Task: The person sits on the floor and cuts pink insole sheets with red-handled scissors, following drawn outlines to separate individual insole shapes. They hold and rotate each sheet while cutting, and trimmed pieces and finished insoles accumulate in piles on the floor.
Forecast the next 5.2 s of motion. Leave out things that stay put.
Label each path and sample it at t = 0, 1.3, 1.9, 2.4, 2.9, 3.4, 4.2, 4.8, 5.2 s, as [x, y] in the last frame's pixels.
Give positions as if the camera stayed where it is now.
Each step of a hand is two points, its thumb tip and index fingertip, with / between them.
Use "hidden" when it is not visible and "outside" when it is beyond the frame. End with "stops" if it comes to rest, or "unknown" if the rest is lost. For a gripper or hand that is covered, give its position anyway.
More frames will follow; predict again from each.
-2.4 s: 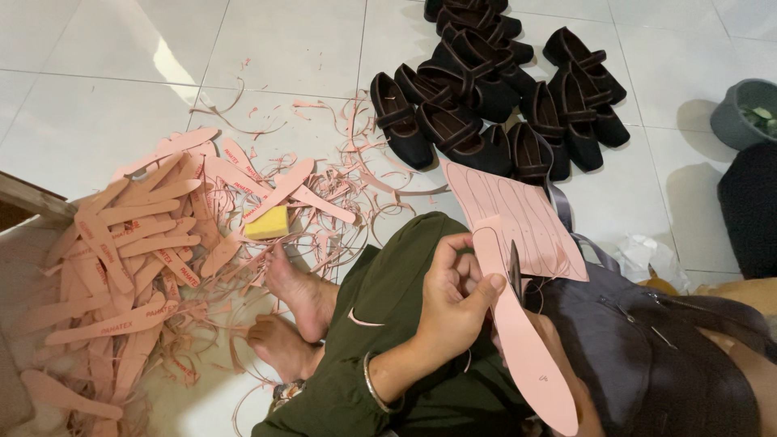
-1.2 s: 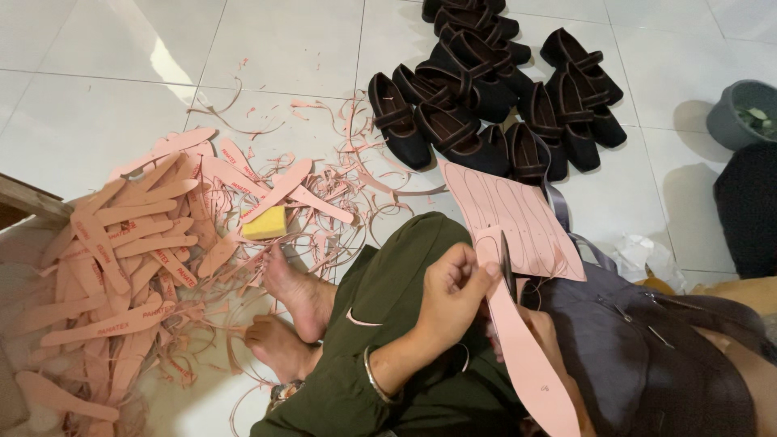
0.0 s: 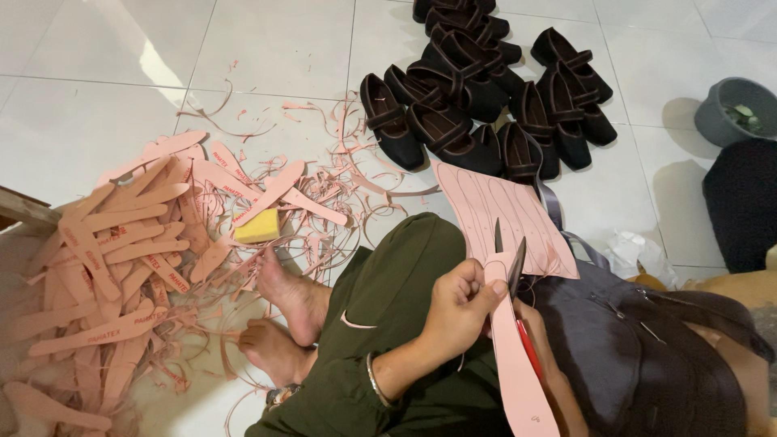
red-handled scissors: [514, 297] [528, 304] [527, 306] [535, 311] [546, 319] [512, 303] stops
pink cut-out insole: [514, 352] [482, 332] [484, 354] [478, 358] [451, 356] [424, 291] [412, 320] [401, 292] [402, 293]
left hand: [499, 284]/[489, 296] [512, 270]/[506, 276] [517, 287]/[512, 294] [516, 287]/[507, 297] [512, 293]/[504, 299] [510, 277]/[505, 242] [486, 266]/[490, 256] [499, 267]/[493, 268] [501, 270]/[497, 273]
right hand: [502, 304]/[487, 311] [508, 333]/[503, 299] [507, 328]/[508, 314] [514, 322]/[509, 319] [528, 336]/[528, 336] [490, 313]/[479, 312] [495, 317]/[485, 314] [483, 319]/[474, 308] [487, 312]/[478, 308]

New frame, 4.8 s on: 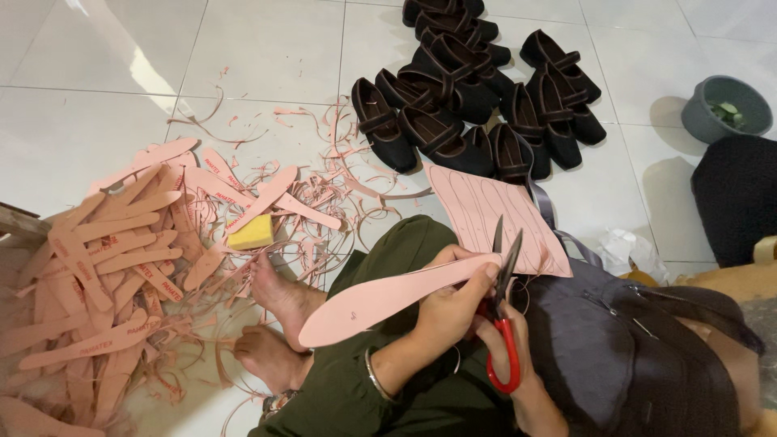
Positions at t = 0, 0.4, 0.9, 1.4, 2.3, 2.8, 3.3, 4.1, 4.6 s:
red-handled scissors: [498, 306] [504, 305] [503, 304] [505, 304] [524, 289] [553, 279] [547, 277] [647, 283] [610, 289]
pink cut-out insole: [396, 295] [397, 296] [392, 283] [384, 247] [457, 250] [191, 194] stops
pink sheet with drawn insole outlines: [498, 218] [498, 218] [498, 218] [498, 218] [498, 218] [498, 218] [505, 208] [517, 186] [535, 200]
left hand: [493, 267]/[487, 269] [494, 270]/[491, 273] [488, 267]/[483, 269] [481, 260]/[473, 260] [455, 244]/[463, 237] [403, 199]/[388, 185] [463, 207]/[448, 172] [404, 188]/[400, 146] [428, 200]/[436, 167]
right hand: [478, 319]/[470, 309] [482, 313]/[473, 309] [487, 316]/[480, 319] [490, 318]/[493, 335] [508, 306]/[512, 312] [535, 290]/[543, 310] [533, 284]/[525, 295] [592, 288]/[598, 265] [559, 285]/[574, 280]

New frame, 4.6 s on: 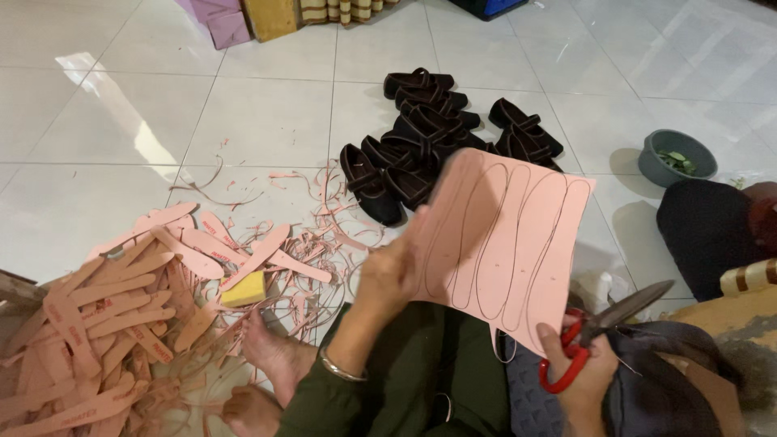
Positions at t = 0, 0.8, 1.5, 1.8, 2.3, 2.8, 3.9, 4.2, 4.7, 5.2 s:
red-handled scissors: [592, 328] [661, 327] [687, 358] [589, 342] [669, 356] [691, 350] [530, 324] [515, 347] [524, 367] [529, 377]
pink sheet with drawn insole outlines: [500, 245] [508, 246] [532, 244] [517, 244] [525, 249] [532, 211] [490, 161] [508, 161] [535, 197] [511, 206]
left hand: [412, 250]/[417, 220] [431, 296]/[434, 257] [448, 304]/[447, 274] [467, 320]/[459, 279] [459, 316]/[450, 270] [467, 275]/[444, 239] [454, 262]/[435, 229] [458, 268]/[437, 229] [487, 314]/[471, 265] [490, 324]/[473, 279]
right hand: [544, 327]/[558, 321] [607, 317]/[622, 319] [636, 329]/[657, 331] [551, 322]/[564, 320] [620, 323]/[632, 327] [674, 323]/[669, 316] [508, 331]/[505, 313] [495, 365]/[491, 335] [519, 389]/[505, 343] [520, 395]/[499, 366]

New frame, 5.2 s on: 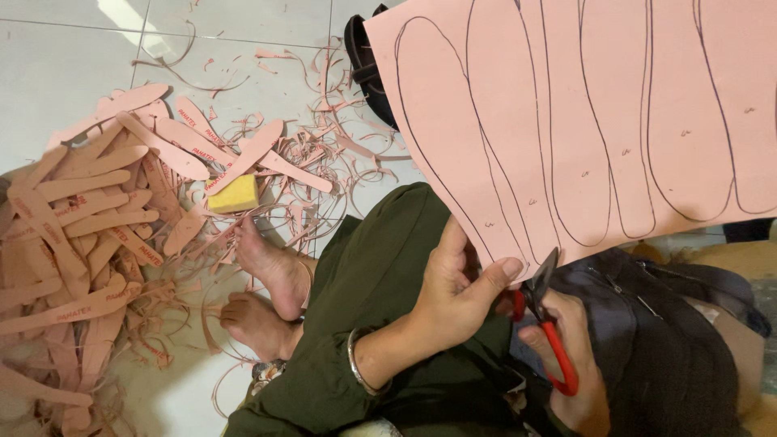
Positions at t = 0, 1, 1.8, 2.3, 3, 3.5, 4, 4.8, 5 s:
red-handled scissors: [540, 313] [542, 309] [539, 307] [539, 312] [533, 305] [527, 300] [563, 301] [528, 290] [531, 295]
pink sheet with drawn insole outlines: [583, 121] [572, 128] [578, 131] [604, 154] [613, 172] [611, 170] [485, 85] [594, 157] [580, 150]
left hand: [513, 261]/[500, 208] [493, 247]/[487, 208] [487, 241]/[486, 220] [495, 250]/[488, 223] [485, 239]/[481, 214] [483, 240]/[475, 209] [398, 172]/[385, 160] [472, 220]/[463, 190] [464, 216]/[454, 189]
right hand: [530, 332]/[508, 296] [533, 338]/[517, 315] [513, 323]/[518, 319] [511, 322]/[517, 311] [518, 338]/[506, 310] [505, 323]/[501, 295] [559, 336]/[544, 298] [527, 308]/[519, 291] [538, 325]/[530, 299]

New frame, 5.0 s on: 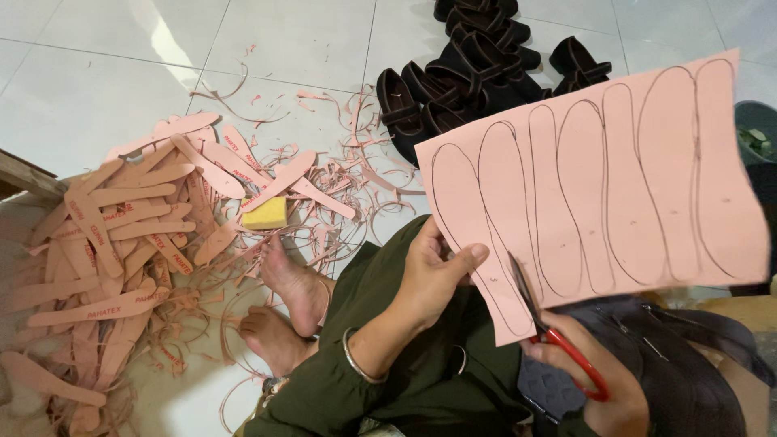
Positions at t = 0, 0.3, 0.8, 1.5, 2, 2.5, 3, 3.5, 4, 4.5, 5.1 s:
red-handled scissors: [541, 328] [554, 336] [541, 323] [560, 342] [557, 338] [559, 346] [535, 325] [539, 332] [522, 326] stops
pink sheet with drawn insole outlines: [589, 192] [602, 189] [565, 161] [602, 190] [602, 180] [606, 194] [584, 197] [562, 212] [540, 210] [568, 215] [569, 215]
left hand: [481, 246]/[472, 221] [482, 248]/[476, 224] [462, 229]/[451, 209] [487, 258]/[478, 236] [486, 263]/[481, 245] [495, 273]/[503, 279] [479, 265]/[483, 269] [466, 249]/[470, 261] [456, 252]/[456, 251] [468, 268]/[467, 265] [466, 264]/[467, 264]
right hand: [548, 357]/[541, 332] [549, 380]/[557, 357] [539, 346]/[515, 319] [541, 342]/[523, 313] [527, 332]/[512, 304] [517, 331]/[506, 304] [510, 332]/[502, 306] [514, 336]/[503, 313] [498, 318]/[486, 300] [491, 315]/[478, 299] [494, 311]/[480, 297]

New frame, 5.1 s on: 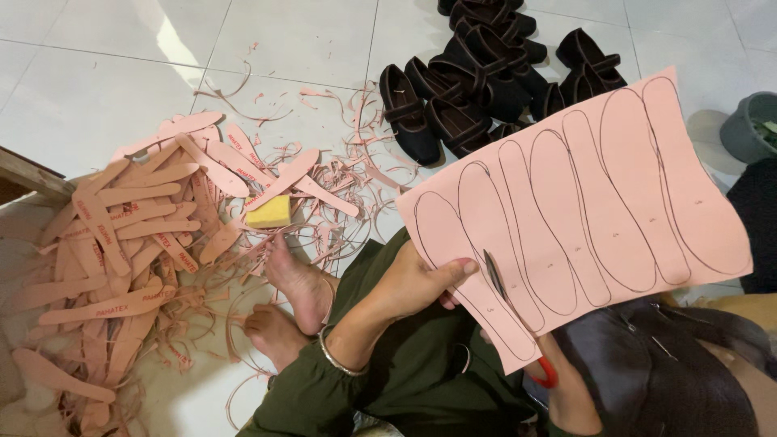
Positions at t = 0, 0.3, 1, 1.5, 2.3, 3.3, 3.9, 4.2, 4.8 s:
red-handled scissors: [524, 328] [520, 316] [511, 305] [518, 313] [519, 323] [523, 316] [520, 320] stops
pink sheet with drawn insole outlines: [574, 212] [575, 198] [359, 95] [531, 167] [529, 220] [579, 231] [575, 233] [579, 234] [579, 239]
left hand: [469, 262]/[470, 262] [459, 238]/[464, 248] [309, 172]/[324, 172] [425, 211]/[429, 216] [451, 223]/[450, 222] [479, 268]/[470, 230] [475, 225]/[476, 237] [476, 230]/[476, 248] [475, 239]/[479, 256]
right hand: [499, 309]/[484, 295] [498, 307]/[485, 289] [523, 311]/[501, 326] [548, 349]/[508, 325] [562, 346]/[507, 349] [546, 338]/[522, 325] [543, 355]/[489, 334] [535, 352]/[508, 340] [536, 354]/[489, 334]

